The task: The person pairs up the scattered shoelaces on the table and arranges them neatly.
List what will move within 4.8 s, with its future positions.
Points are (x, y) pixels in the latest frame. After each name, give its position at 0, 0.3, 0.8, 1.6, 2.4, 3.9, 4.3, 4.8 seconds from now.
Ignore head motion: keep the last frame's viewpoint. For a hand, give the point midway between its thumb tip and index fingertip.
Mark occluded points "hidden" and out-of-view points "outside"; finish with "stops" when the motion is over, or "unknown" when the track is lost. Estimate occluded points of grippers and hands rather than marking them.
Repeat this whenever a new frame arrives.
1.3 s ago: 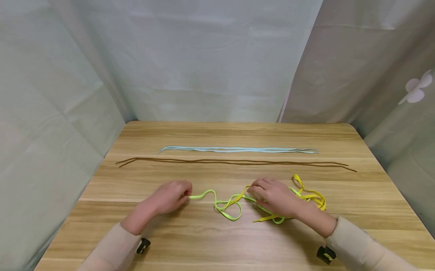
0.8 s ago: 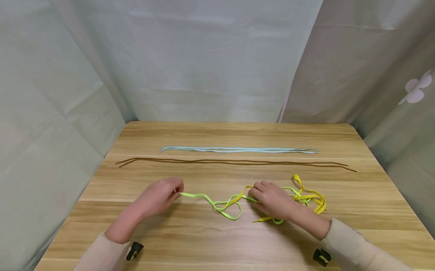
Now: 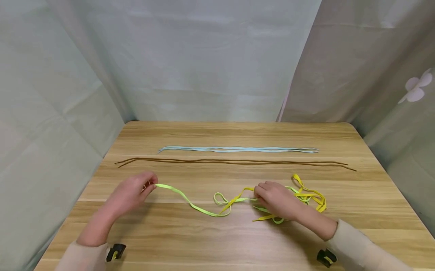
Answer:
neon green shoelace: (224, 202) (228, 203) (226, 202) (224, 189) (228, 186) (234, 171) stops
left hand: (148, 188) (140, 186) (130, 187) (123, 192) (124, 190) (143, 168) stops
right hand: (250, 200) (258, 195) (276, 191) (301, 189) (318, 182) (313, 172) stops

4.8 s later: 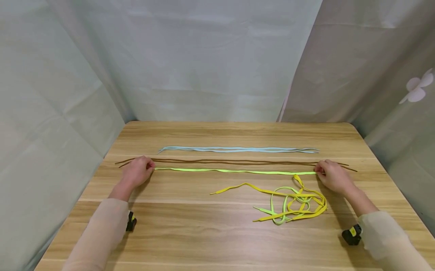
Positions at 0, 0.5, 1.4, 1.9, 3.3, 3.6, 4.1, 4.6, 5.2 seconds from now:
left hand: (144, 169) (145, 171) (163, 168) (182, 174) (223, 191) (230, 193) (257, 200) (270, 212) (270, 218)
right hand: (311, 173) (310, 174) (298, 177) (295, 197) (298, 195) (303, 193) (295, 190) (300, 183) (304, 178)

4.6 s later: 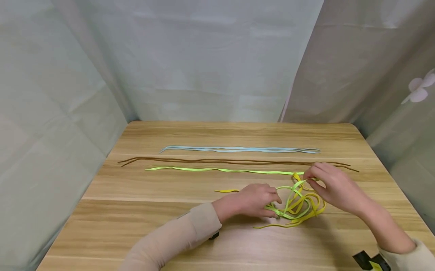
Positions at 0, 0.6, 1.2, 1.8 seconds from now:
left hand: (271, 211) (271, 218) (267, 210) (253, 200)
right hand: (300, 182) (305, 177) (306, 177) (316, 176)

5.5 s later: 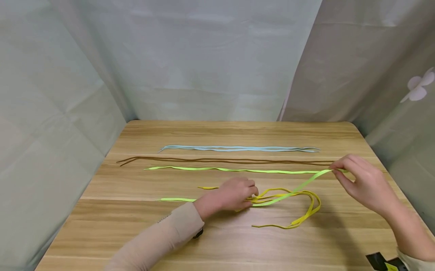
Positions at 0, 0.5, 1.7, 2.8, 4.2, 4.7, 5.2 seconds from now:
neon green shoelace: (262, 204) (267, 202) (265, 191) (273, 178) (240, 171) (237, 173) (237, 173)
left hand: (246, 200) (253, 205) (223, 204) (177, 190) (141, 170) stops
right hand: (326, 172) (326, 167) (345, 168) (362, 171) (327, 172) (317, 172) (316, 174)

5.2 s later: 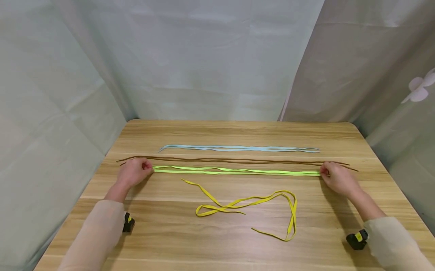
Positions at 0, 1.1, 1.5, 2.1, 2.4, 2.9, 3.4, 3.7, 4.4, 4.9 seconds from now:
yellow shoelace: (266, 199) (266, 199) (266, 199) (266, 199) (266, 199) (266, 199) (265, 201) (263, 194) (248, 185) (241, 180)
left hand: (143, 170) (145, 168) (152, 168) (179, 176) (185, 182) (185, 185) (184, 186) (177, 184) (161, 183) (151, 181)
right hand: (316, 174) (316, 175) (309, 171) (291, 176) (285, 181) (276, 194) (277, 198) (281, 193) (287, 188) (296, 183)

